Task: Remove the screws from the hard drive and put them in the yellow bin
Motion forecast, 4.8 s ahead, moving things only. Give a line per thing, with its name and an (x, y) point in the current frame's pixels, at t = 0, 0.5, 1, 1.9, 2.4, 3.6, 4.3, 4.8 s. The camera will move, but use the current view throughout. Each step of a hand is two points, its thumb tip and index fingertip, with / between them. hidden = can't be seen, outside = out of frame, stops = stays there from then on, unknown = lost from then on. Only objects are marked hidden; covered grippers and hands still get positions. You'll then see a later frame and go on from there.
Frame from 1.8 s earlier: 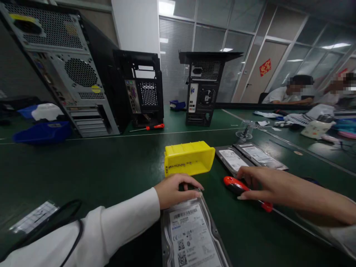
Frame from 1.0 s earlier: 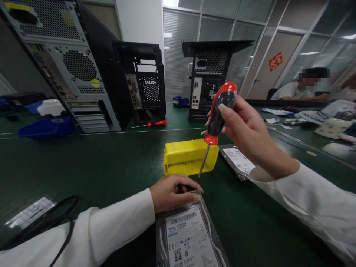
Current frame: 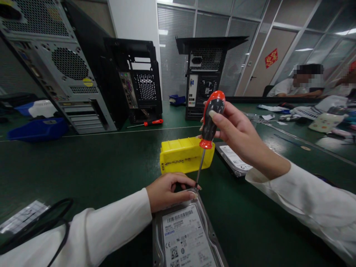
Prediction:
red and black screwdriver: (207, 138) (213, 144) (214, 145) (205, 144) (212, 141) (228, 144) (219, 143) (215, 143)
right hand: (212, 115)/(205, 109) (213, 131)/(217, 108) (231, 103)/(215, 90) (191, 110)/(193, 99) (204, 105)/(206, 97) (231, 105)/(221, 113) (222, 92)/(210, 97) (212, 103)/(205, 96)

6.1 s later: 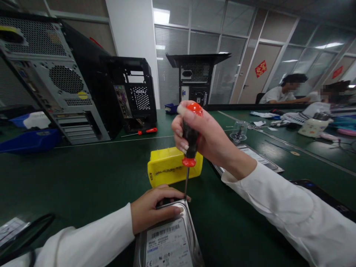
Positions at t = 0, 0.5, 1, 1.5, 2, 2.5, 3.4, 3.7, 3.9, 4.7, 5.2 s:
right hand: (185, 109)/(179, 114) (181, 116)/(184, 117) (179, 120)/(182, 114) (179, 117)/(178, 119) (176, 119)/(178, 119) (179, 114)/(175, 118) (188, 107)/(182, 115) (194, 100)/(173, 115) (183, 115)/(184, 121) (177, 117)/(182, 113) (183, 109)/(177, 118)

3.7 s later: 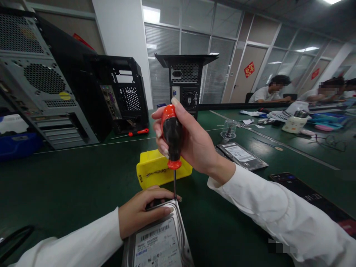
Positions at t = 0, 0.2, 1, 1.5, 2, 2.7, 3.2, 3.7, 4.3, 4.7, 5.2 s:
red and black screwdriver: (174, 156) (176, 157) (170, 158) (166, 157) (162, 159) (157, 161) (161, 158) (156, 158) (158, 157) (160, 156) (160, 156)
left hand: (173, 208)/(180, 199) (172, 208)/(180, 198) (172, 211)/(180, 201) (171, 211)/(179, 199) (170, 212)/(179, 200) (171, 213)/(178, 199) stops
right hand: (175, 102)/(154, 118) (163, 117)/(167, 122) (157, 120)/(165, 115) (164, 111)/(159, 119) (172, 103)/(149, 116) (166, 107)/(142, 119) (173, 100)/(150, 115) (161, 107)/(154, 115) (167, 106)/(150, 114) (158, 112)/(159, 115) (156, 117)/(163, 123)

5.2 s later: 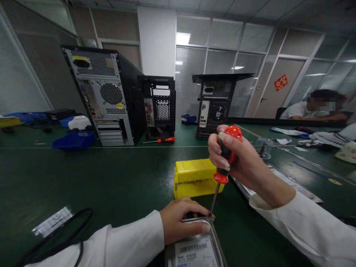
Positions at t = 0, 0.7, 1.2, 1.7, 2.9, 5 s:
right hand: (222, 136)/(223, 141) (221, 132)/(218, 135) (232, 123)/(215, 133) (230, 129)/(219, 139) (224, 127)/(216, 144) unknown

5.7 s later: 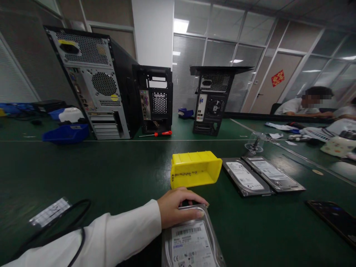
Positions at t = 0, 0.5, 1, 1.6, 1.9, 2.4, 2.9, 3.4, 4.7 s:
red and black screwdriver: hidden hidden (256, 166) (236, 167) (234, 168) (233, 167) (232, 167) (232, 167) (222, 163)

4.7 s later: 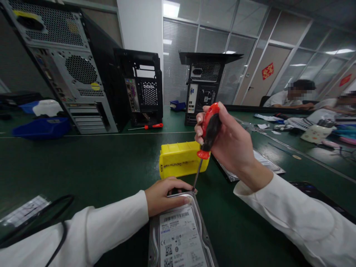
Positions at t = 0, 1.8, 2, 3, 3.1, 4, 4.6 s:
right hand: (219, 103)/(206, 112) (218, 104)/(206, 115) (217, 104)/(207, 119) (220, 103)/(202, 117) (224, 102)/(200, 113) stops

